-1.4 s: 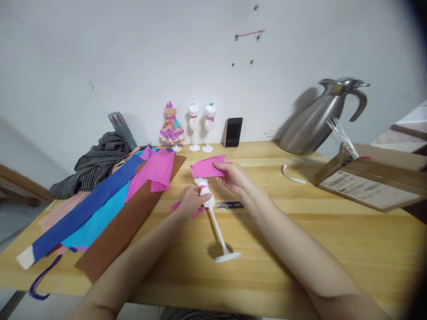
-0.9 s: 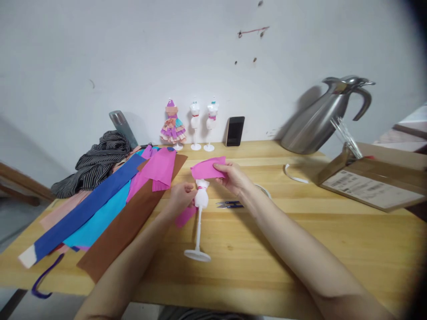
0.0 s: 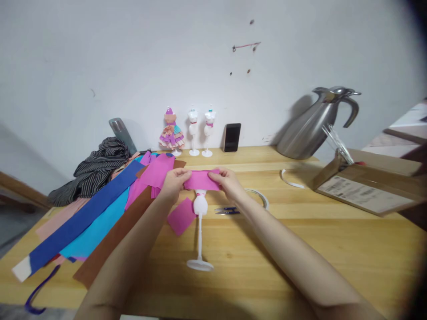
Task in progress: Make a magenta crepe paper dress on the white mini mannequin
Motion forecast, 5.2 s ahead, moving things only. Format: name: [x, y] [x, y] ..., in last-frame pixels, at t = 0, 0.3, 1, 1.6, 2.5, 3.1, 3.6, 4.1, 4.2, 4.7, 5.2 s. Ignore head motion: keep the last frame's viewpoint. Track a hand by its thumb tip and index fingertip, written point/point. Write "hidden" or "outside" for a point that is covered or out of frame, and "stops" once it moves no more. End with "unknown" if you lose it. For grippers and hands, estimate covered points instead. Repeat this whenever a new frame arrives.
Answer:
white mini mannequin on stand: [200, 209] [200, 209] [200, 209] [200, 209] [200, 209] [200, 209] [200, 209] [201, 209] [201, 209] [200, 205] [205, 196]
magenta crepe paper strip: [202, 180] [205, 179] [198, 185] [184, 189] [203, 187] [201, 191] [201, 195] [201, 193] [202, 193] [202, 189] [207, 176]
small magenta crepe paper rectangle: [181, 216] [181, 216] [164, 206] [176, 219] stops
left hand: [196, 172]/[192, 175] [199, 174]/[196, 175] [165, 199]/[161, 202] [183, 185]/[187, 176] [194, 182]/[191, 182] [191, 187]/[192, 186] [192, 193]/[194, 193] [194, 193]/[195, 191] [196, 194]/[195, 191] [198, 191]/[197, 188] [204, 177]/[199, 167]
right hand: [207, 175]/[210, 176] [210, 172]/[212, 175] [201, 178]/[206, 182] [199, 183]/[198, 187] [212, 179]/[216, 181] [212, 187]/[214, 188] [214, 193]/[211, 194] [212, 194]/[207, 188] [211, 195]/[206, 185] [208, 193]/[203, 185] [212, 179]/[212, 169]

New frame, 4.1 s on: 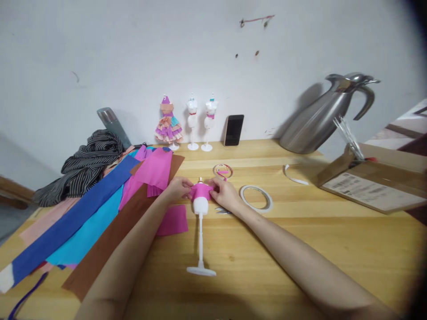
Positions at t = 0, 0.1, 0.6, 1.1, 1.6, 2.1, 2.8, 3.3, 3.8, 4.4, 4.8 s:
white mini mannequin on stand: [201, 209] [201, 209] [200, 204] [206, 199] [211, 202] [212, 203] [212, 202] stops
magenta crepe paper strip: [201, 191] [201, 191] [201, 187] [208, 175] [211, 178] [210, 178] [211, 175] stops
left hand: [193, 191]/[194, 188] [195, 192]/[194, 189] [197, 189]/[196, 185] [205, 176]/[199, 164] [208, 178]/[202, 165] [210, 179]/[204, 166] [206, 176]/[204, 167] [207, 177]/[205, 167] [206, 175]/[204, 164] stops
right hand: [212, 192]/[207, 185] [211, 192]/[205, 182] [208, 191]/[202, 182] [214, 178]/[214, 167] [217, 179]/[223, 166] [218, 180]/[223, 163] [222, 178]/[220, 166] [223, 177]/[222, 166] [218, 178]/[222, 166] stops

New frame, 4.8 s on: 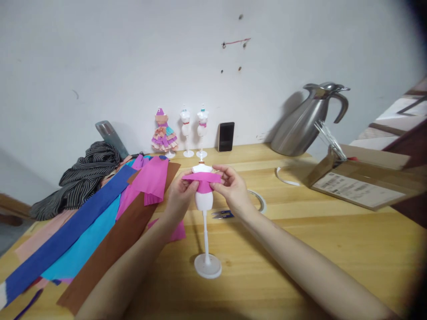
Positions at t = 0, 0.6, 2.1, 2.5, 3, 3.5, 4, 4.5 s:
left hand: [201, 180]/[198, 171] [201, 179]/[199, 172] [204, 186]/[202, 172] [199, 179]/[199, 171] [202, 183]/[200, 170] [199, 182]/[194, 169] [202, 184]/[196, 179] [200, 181]/[196, 175]

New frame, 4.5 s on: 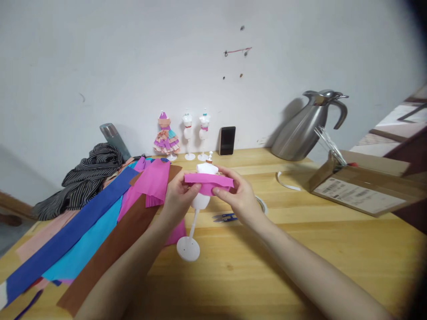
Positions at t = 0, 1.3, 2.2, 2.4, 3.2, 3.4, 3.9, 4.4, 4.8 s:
white mini mannequin on stand: [200, 203] [205, 202] [208, 201] stops
magenta crepe paper strip: [208, 182] [215, 184] [214, 181] [215, 181] [217, 185] stops
left hand: [203, 183]/[199, 178] [212, 194]/[203, 186] [212, 191]/[212, 187] [212, 192]/[211, 184] [217, 196]/[212, 188] [217, 197]/[212, 188] [215, 196]/[212, 190] [213, 195]/[211, 189] [206, 186]/[212, 187]
right hand: [211, 188]/[213, 168] [214, 185]/[216, 168] [220, 182]/[225, 182] [220, 182]/[227, 183] [219, 187]/[228, 189] [219, 187]/[230, 188] [222, 183]/[224, 180] stops

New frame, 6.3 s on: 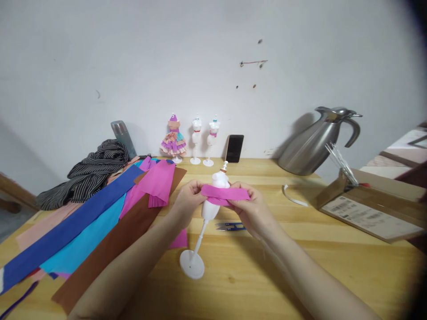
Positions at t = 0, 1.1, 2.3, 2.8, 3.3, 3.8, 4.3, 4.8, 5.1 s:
white mini mannequin on stand: [209, 211] [211, 204] [213, 205] [207, 201] [209, 202] [209, 203] [210, 204] [215, 208] [216, 208]
magenta crepe paper strip: [223, 194] [225, 191] [228, 197] [223, 193] [227, 190] [222, 184] stops
left hand: [215, 192]/[208, 192] [220, 194]/[215, 188] [223, 201]/[226, 194] [219, 198]/[217, 190] [215, 189]/[213, 185] [213, 185]/[209, 184] [213, 187]/[212, 183] [214, 186]/[219, 190] [213, 185]/[219, 189]
right hand: [226, 196]/[234, 197] [225, 195]/[232, 195] [241, 195]/[238, 194] [241, 195]/[233, 193] [240, 192]/[249, 170] [229, 191]/[235, 200] [230, 189]/[236, 196] stops

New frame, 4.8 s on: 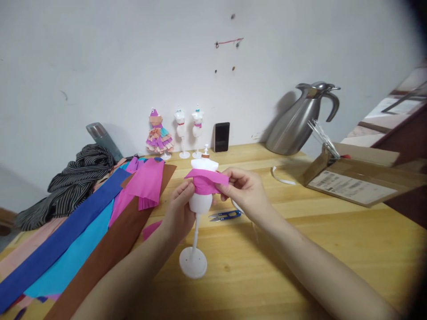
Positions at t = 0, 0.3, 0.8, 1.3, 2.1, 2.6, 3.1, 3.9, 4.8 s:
magenta crepe paper strip: [207, 181] [206, 181] [203, 179] [204, 183] [192, 215] [185, 231] [192, 218] [186, 188] [204, 182]
right hand: [213, 183]/[219, 187] [215, 183]/[221, 187] [213, 183]/[220, 190] [211, 186]/[217, 190] [213, 207]/[216, 215] [210, 218]/[225, 221] [205, 220]/[224, 218] [210, 202]/[194, 197] [225, 183]/[222, 185]

